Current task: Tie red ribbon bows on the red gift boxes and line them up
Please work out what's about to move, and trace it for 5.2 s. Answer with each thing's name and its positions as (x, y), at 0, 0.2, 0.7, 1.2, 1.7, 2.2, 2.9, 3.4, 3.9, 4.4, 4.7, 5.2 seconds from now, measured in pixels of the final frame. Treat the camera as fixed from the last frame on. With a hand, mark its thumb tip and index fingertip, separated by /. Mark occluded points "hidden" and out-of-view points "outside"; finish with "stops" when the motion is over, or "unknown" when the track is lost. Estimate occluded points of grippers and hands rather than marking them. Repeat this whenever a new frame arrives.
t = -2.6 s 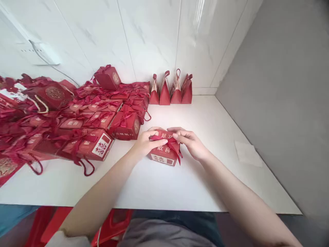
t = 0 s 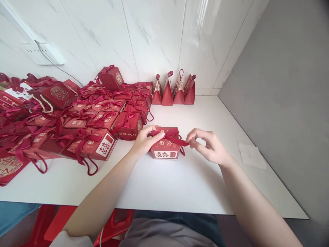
red gift box with ribbon bow: (166, 143) (166, 144) (170, 150) (169, 154) (168, 155) (168, 154) (169, 155) (169, 155) (168, 154) (169, 153) (171, 161) (177, 155)
left hand: (164, 133)/(163, 134) (160, 129)/(162, 134) (166, 138)/(160, 148) (168, 138)/(171, 148) (168, 141)/(167, 151) (164, 137)/(164, 140) (170, 150)/(170, 151) (165, 141)/(162, 139) (166, 142)/(166, 142) (160, 142)/(163, 133) (156, 144)/(154, 134) (175, 170)/(169, 134)
right hand: (192, 142)/(189, 145) (194, 127)/(193, 132) (179, 140)/(182, 147) (179, 140)/(182, 155) (178, 143)/(183, 156) (181, 138)/(181, 152) (178, 138)/(178, 150) (178, 147)/(174, 135) (179, 140)/(179, 146) (177, 150)/(174, 133) (186, 143)/(182, 125) (189, 132)/(183, 124)

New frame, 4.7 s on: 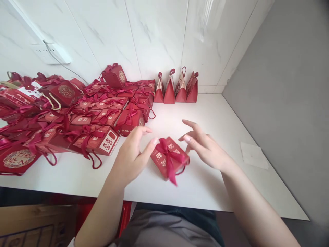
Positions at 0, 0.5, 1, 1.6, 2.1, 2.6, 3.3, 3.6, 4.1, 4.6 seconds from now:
red gift box with ribbon bow: (169, 158) (176, 153) (177, 126) (172, 120) (161, 116) (166, 116) (181, 123) (179, 125) (170, 128) (174, 127)
left hand: (155, 141)/(153, 131) (173, 167)/(168, 132) (169, 139)/(163, 119) (159, 126)/(167, 121) (147, 122)/(166, 124) (168, 132)/(154, 113) (176, 147)/(171, 134) (176, 144)/(175, 132) (156, 124)/(161, 117) (156, 122)/(160, 122)
right hand: (184, 141)/(182, 123) (187, 131)/(182, 122) unknown

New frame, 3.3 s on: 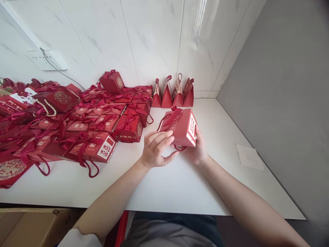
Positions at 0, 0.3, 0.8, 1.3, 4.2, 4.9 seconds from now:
red gift box with ribbon bow: (179, 128) (178, 130) (169, 133) (173, 132) (9, 224) (7, 225)
left hand: (175, 152)/(170, 139) (175, 149)/(174, 137) (155, 130)/(160, 122) (155, 127)/(159, 127) (26, 212)/(12, 223) unknown
right hand: (196, 125)/(176, 126) (193, 127)/(176, 133) (184, 130)/(167, 142) (179, 137)/(191, 119) outside unknown

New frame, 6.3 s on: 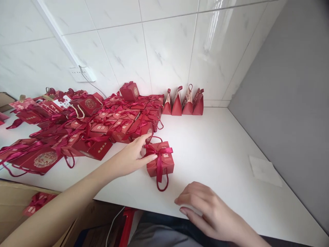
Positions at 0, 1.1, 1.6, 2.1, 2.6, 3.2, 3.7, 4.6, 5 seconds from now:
red gift box with ribbon bow: (160, 158) (173, 156) (175, 153) (173, 147) (176, 153) (166, 159) (168, 148) stops
left hand: (156, 155)/(151, 134) (168, 150)/(168, 146) (169, 139)/(169, 149) (167, 136)/(162, 146) (168, 137)/(166, 147) (169, 146)/(159, 146) (167, 142)/(160, 141) (162, 132)/(157, 142) (164, 138)/(157, 146)
right hand: (184, 210)/(176, 206) (181, 155)/(183, 153) (184, 139)/(185, 149) (167, 166)/(164, 165) (165, 172)/(158, 166) (170, 186)/(167, 187) (170, 168)/(165, 165) (184, 140)/(186, 145) (184, 147)/(189, 152)

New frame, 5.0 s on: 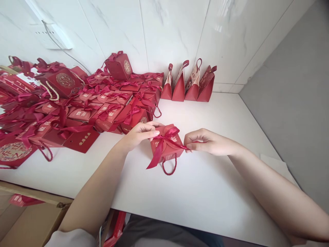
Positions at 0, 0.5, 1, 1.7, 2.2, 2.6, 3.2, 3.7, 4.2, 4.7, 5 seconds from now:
red gift box with ribbon bow: (166, 143) (168, 144) (171, 146) (173, 150) (173, 149) (174, 151) (174, 154) (178, 157) stops
left hand: (160, 133)/(151, 142) (161, 132)/(148, 141) (163, 134)/(151, 144) (167, 138)/(155, 146) (160, 138)/(152, 141) (162, 171)/(147, 173) (155, 173)/(143, 172) (160, 145)/(158, 144) (167, 164)/(163, 154) (164, 163)/(165, 157) (166, 164)/(163, 163)
right hand: (186, 147)/(192, 153) (187, 150)/(194, 156) (194, 158)/(204, 157) (184, 141)/(185, 145) (182, 142)/(186, 151) (183, 141)/(187, 151) (182, 144)/(190, 153) (185, 134)/(179, 149) (185, 142)/(192, 152) (186, 144)/(192, 152) (187, 147)/(191, 156)

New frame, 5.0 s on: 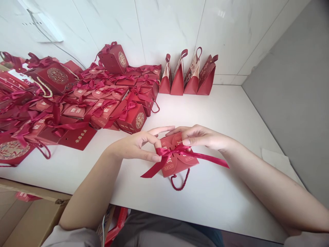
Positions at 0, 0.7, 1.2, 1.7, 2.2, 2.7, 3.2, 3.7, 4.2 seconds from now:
red gift box with ribbon bow: (175, 154) (169, 148) (169, 148) (168, 149) (168, 153) stops
left hand: (162, 161)/(159, 160) (162, 142)/(150, 148) (161, 141)/(147, 147) (160, 144)/(146, 148) (162, 140)/(150, 148) (165, 134)/(166, 143) (163, 134)/(163, 144) (168, 144)/(150, 144) (164, 137)/(151, 145)
right hand: (183, 143)/(188, 152) (183, 142)/(188, 150) (183, 142)/(188, 150) (183, 143)/(189, 150) (178, 137)/(172, 137) (169, 154)/(166, 151) (171, 152)/(169, 145) (181, 146)/(186, 150) (178, 137)/(170, 144)

